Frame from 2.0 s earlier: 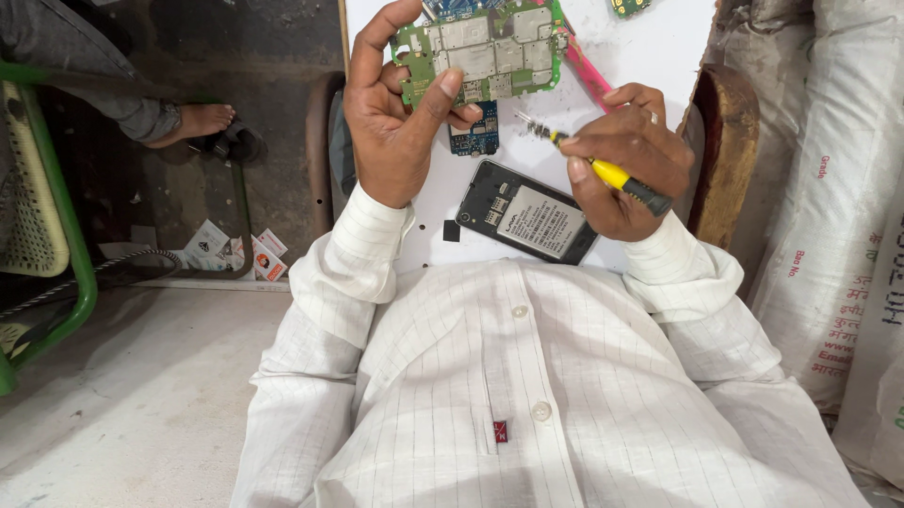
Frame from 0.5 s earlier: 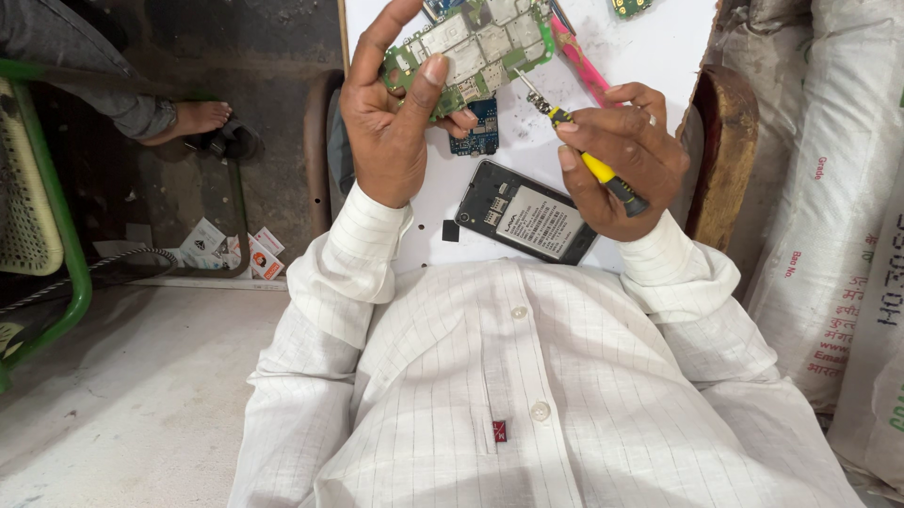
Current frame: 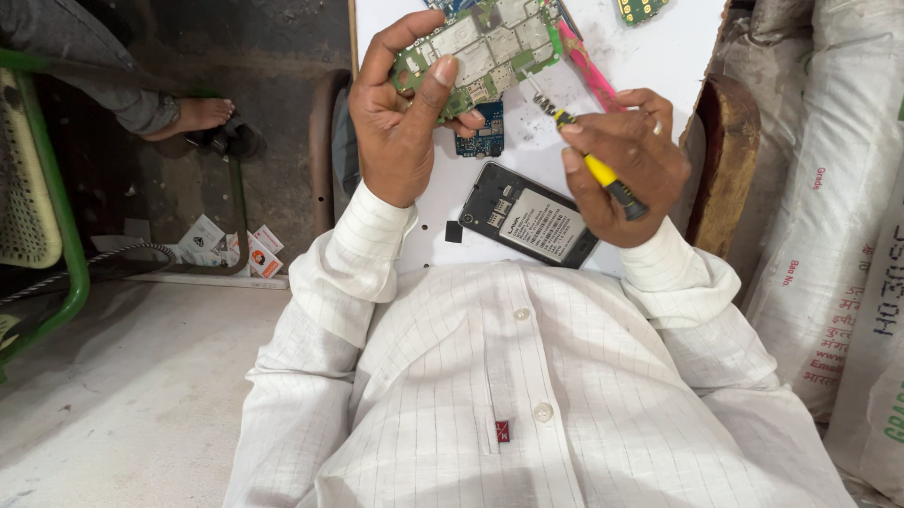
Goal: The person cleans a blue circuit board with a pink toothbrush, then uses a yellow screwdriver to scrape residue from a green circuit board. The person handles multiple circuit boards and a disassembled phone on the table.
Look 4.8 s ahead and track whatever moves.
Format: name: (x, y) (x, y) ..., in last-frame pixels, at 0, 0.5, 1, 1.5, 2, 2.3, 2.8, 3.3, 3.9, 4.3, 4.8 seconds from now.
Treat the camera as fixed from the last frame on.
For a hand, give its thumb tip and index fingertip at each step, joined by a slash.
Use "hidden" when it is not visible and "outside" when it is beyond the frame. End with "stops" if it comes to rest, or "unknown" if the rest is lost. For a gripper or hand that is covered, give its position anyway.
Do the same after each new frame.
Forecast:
yellow and black screwdriver: (592, 158) (590, 154) (579, 160) (578, 160) (598, 146) (589, 153) (595, 141) (563, 162) (554, 162) (572, 146) (551, 156)
left hand: (447, 69)/(438, 24) (437, 70)/(428, 22) (437, 76)/(429, 25) (443, 77)/(434, 26) (443, 75)/(434, 23) (442, 74)/(433, 25) (441, 69)/(432, 18) (438, 66)/(429, 9) (441, 71)/(430, 6) (442, 77)/(435, 16) (453, 80)/(441, 17)
right hand: (570, 146)/(573, 134) (569, 145)/(571, 131) (560, 150)/(561, 139) (558, 151)/(562, 137) (572, 141)/(573, 124) (568, 144)/(571, 129) (573, 131)/(573, 115) (543, 159)/(543, 140) (535, 159)/(532, 146) (554, 142)/(553, 124) (530, 155)/(531, 137)

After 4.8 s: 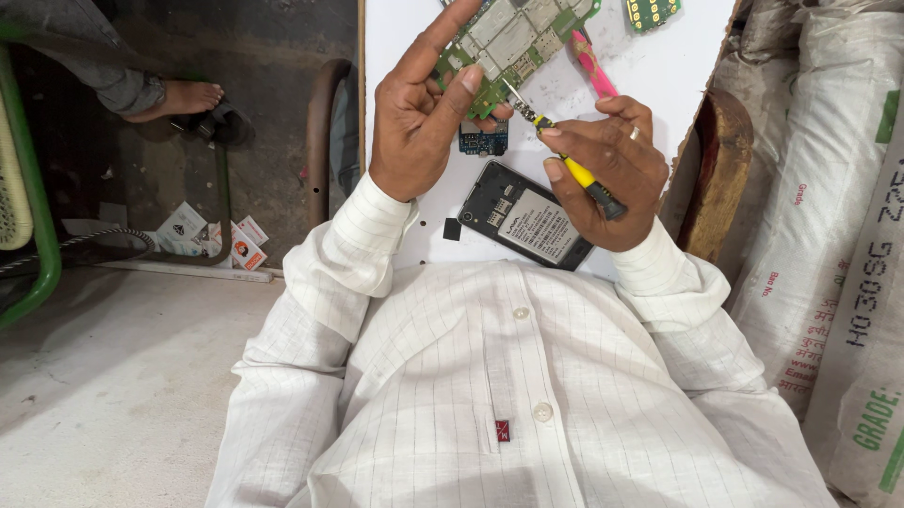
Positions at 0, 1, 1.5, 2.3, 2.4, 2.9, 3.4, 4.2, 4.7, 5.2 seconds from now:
green circuit board with silver shields: (511, 41) (510, 42) (507, 47) (505, 44) (503, 45) (501, 51) (492, 44) stops
yellow and black screwdriver: (569, 161) (570, 162) (559, 170) (542, 178) (560, 166) (569, 162) (581, 162) (573, 167) (577, 159) (571, 166)
left hand: (475, 77)/(467, 13) (474, 79)/(471, 17) (470, 82)/(467, 20) (458, 80)/(461, 17) (457, 82)/(459, 15) (456, 85)/(461, 25) (442, 74)/(446, 19) unknown
right hand: (547, 158)/(550, 140) (547, 160)/(549, 138) (544, 164)/(544, 148) (522, 178)/(522, 159) (538, 162)/(536, 143) (548, 160)/(548, 137) (559, 160)/(561, 141) (554, 163)/(553, 147) (558, 157)/(558, 138) (552, 162)/(553, 145)

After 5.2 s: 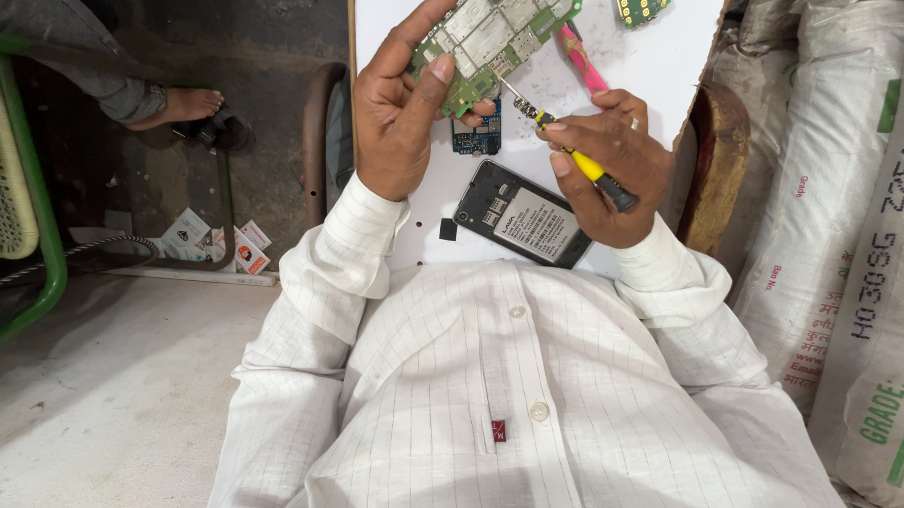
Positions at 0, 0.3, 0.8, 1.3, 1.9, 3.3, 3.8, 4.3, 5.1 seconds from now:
green circuit board with silver shields: (492, 35) (493, 35) (495, 47) (484, 44) (482, 40) (489, 62) (487, 64) (495, 70) (495, 68)
yellow and black screwdriver: (575, 154) (575, 153) (633, 131) (597, 141) (607, 137) (625, 128) (636, 142) (626, 129) (626, 132)
left hand: (445, 64)/(448, 11) (443, 63)/(449, 6) (445, 63)/(456, 16) (438, 55)/(448, 17) (436, 48)/(446, 14) (449, 61)/(459, 26) (445, 63)/(454, 31) (459, 67)/(468, 31) (457, 66)/(464, 33)
right hand: (555, 151)/(556, 134) (557, 152)/(556, 135) (613, 128)/(618, 98) (580, 138)/(577, 123) (589, 136)/(590, 115) (605, 129)/(610, 103) (624, 132)/(616, 121) (612, 126)/(608, 112) (607, 127)/(603, 110)

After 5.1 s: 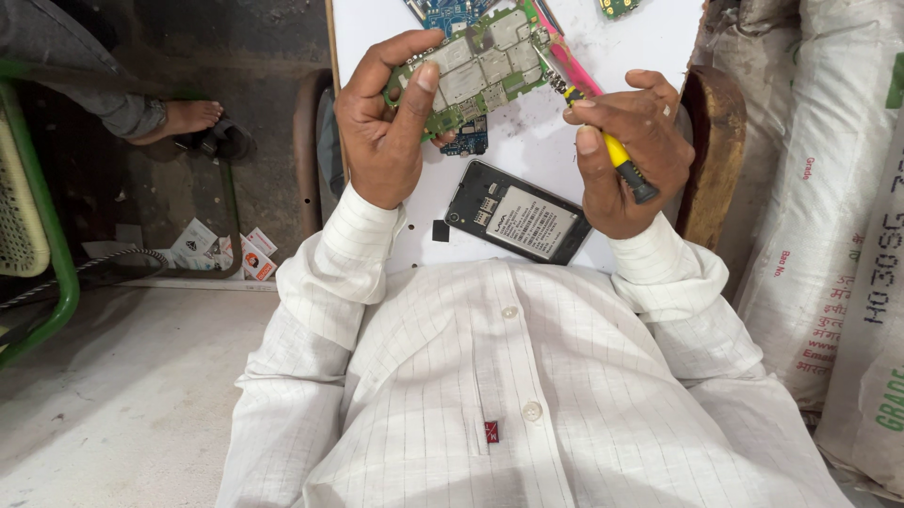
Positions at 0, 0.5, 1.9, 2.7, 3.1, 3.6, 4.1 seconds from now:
green circuit board with silver shields: (468, 75) (474, 77) (484, 91) (480, 82) (471, 63) (462, 73) (425, 84)
yellow and black screwdriver: (603, 133) (614, 133) (631, 132) (634, 157) (651, 152) (623, 143) (600, 164)
left hand: (429, 76)/(435, 41) (435, 79)/(440, 44) (457, 91)/(453, 61) (456, 86)/(449, 59) (466, 87)/(439, 38) (434, 78)/(419, 63) (406, 69)/(402, 55)
right hand: (583, 129)/(580, 112) (596, 129)/(593, 111) (617, 131)/(611, 110) (653, 137)/(617, 143) (692, 143)/(644, 136) (597, 133)/(616, 123) (578, 158)/(575, 147)

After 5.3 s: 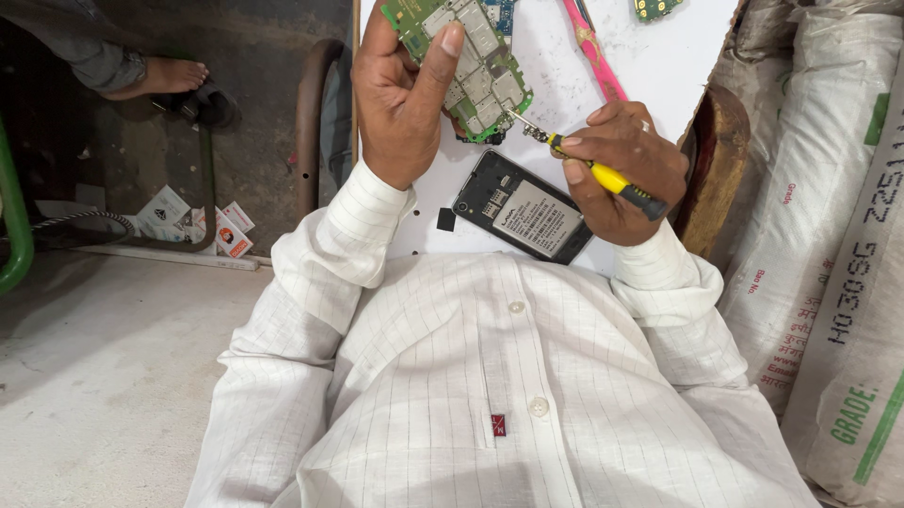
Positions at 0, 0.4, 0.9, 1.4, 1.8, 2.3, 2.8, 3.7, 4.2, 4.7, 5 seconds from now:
green circuit board with silver shields: (460, 59) (469, 64) (478, 73) (469, 66) (479, 73) (480, 75) (472, 68) (468, 66) (487, 57) (495, 62) (492, 62)
yellow and black screwdriver: (592, 168) (592, 173) (613, 163) (607, 180) (576, 183) (596, 171) (594, 177) (606, 174) (619, 171) (572, 176) (575, 178)
left hand: (453, 44)/(451, 18) (464, 54)/(461, 31) (470, 67)/(466, 20) (463, 63)/(456, 31) (475, 71)/(472, 38) (476, 73)/(471, 34) (468, 64)/(463, 38) (456, 64)/(455, 28) (451, 57)/(481, 35) (466, 65)/(489, 34) (463, 63)/(487, 31)
right hand: (569, 156)/(571, 148) (566, 159)/(572, 151) (592, 148)/(591, 142) (585, 165)/(587, 160) (549, 177)/(556, 162) (571, 159)/(574, 152) (569, 162)/(574, 157) (585, 158)/(584, 155) (595, 157)/(603, 140) (551, 172)/(555, 154) (556, 173)/(554, 156)

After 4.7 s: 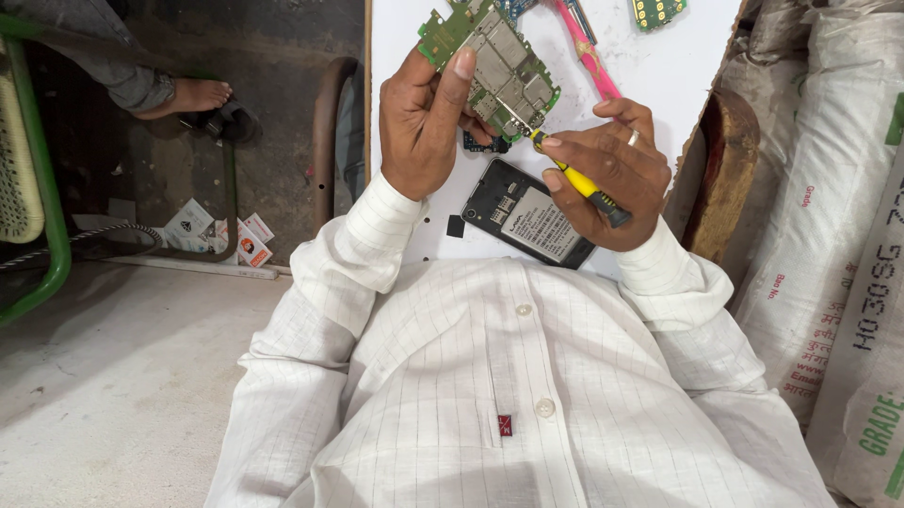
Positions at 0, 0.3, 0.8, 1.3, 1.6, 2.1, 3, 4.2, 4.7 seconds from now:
green circuit board with silver shields: (490, 63) (488, 63) (483, 59) (494, 70) (502, 79) (509, 85) (496, 72) (493, 60) (490, 63)
yellow and black screwdriver: (568, 171) (571, 172) (580, 174) (580, 175) (590, 177) (616, 157) (594, 171) (568, 182) (574, 189)
left hand: (462, 66)/(485, 38) (459, 64)/(483, 35) (450, 64)/(475, 36) (466, 68)/(491, 46) (478, 76)/(499, 50) (489, 85)/(509, 59) (468, 71)/(489, 42) stops
right hand: (548, 167)/(551, 149) (553, 168)/(549, 152) (561, 163)/(558, 152) (560, 167)/(559, 153) (568, 167)/(566, 156) (598, 149)/(591, 137) (577, 158)/(578, 150) (551, 165)/(549, 155) (556, 179)/(551, 174)

